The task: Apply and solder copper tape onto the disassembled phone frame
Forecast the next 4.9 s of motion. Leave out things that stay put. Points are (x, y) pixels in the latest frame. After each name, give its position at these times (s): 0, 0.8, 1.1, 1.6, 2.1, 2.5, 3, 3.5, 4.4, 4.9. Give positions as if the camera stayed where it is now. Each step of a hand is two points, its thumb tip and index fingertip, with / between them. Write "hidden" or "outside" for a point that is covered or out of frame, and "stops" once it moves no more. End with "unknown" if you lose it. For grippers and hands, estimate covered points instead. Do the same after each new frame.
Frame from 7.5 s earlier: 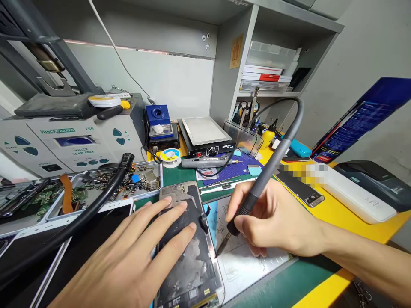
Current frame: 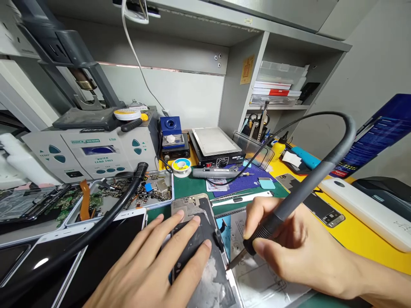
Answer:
dark gray soldering iron: (294, 200) (280, 194) (285, 191) (286, 194) (286, 196) (292, 198) (289, 198) (288, 198) (292, 199) (291, 201)
disassembled phone frame: (202, 257) (204, 266) (204, 264) (204, 260) stops
left hand: (177, 278)/(203, 247) outside/(207, 250) (186, 302)/(207, 248) (202, 287)/(207, 245) (194, 296)/(205, 252) (193, 290)/(205, 251) (195, 288)/(205, 248) (192, 288)/(204, 248) (193, 282)/(206, 247) (166, 269)/(204, 246)
right hand: (248, 251)/(252, 238) (244, 242)/(244, 238) (244, 245)/(244, 242) (240, 242)/(249, 252) (241, 244)/(249, 247) (241, 245)/(249, 250) (244, 251)/(253, 254) (243, 269)/(253, 254) (244, 258)/(253, 254) (242, 253)/(252, 255)

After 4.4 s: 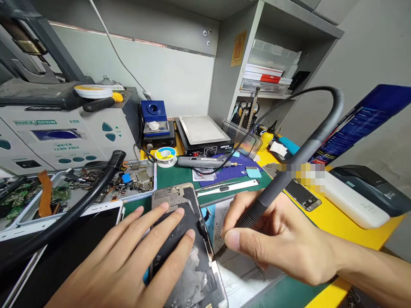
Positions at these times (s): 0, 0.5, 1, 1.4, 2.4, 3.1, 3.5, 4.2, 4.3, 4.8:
dark gray soldering iron: (277, 187) (276, 188) (269, 172) (274, 168) (278, 172) (275, 177) (274, 175) stops
disassembled phone frame: (186, 250) (186, 251) (186, 251) (185, 251) (138, 226) (140, 227) (142, 228) (145, 231) stops
left hand: (175, 273)/(188, 238) (146, 263)/(187, 237) (161, 277)/(183, 230) (172, 236)/(161, 196) (124, 227)/(114, 182) (128, 223)/(125, 199) (131, 220)/(124, 200) (133, 220)/(126, 203) (135, 223)/(127, 205) (134, 224)/(125, 207)
right hand: (224, 249)/(234, 244) (222, 244)/(234, 244) (230, 214)/(238, 223) (240, 206)/(245, 214) (241, 221)/(248, 230) (239, 225)/(240, 231) (237, 223)/(238, 231) (241, 230)/(239, 234) (238, 229)/(239, 235) (236, 230)/(237, 235)

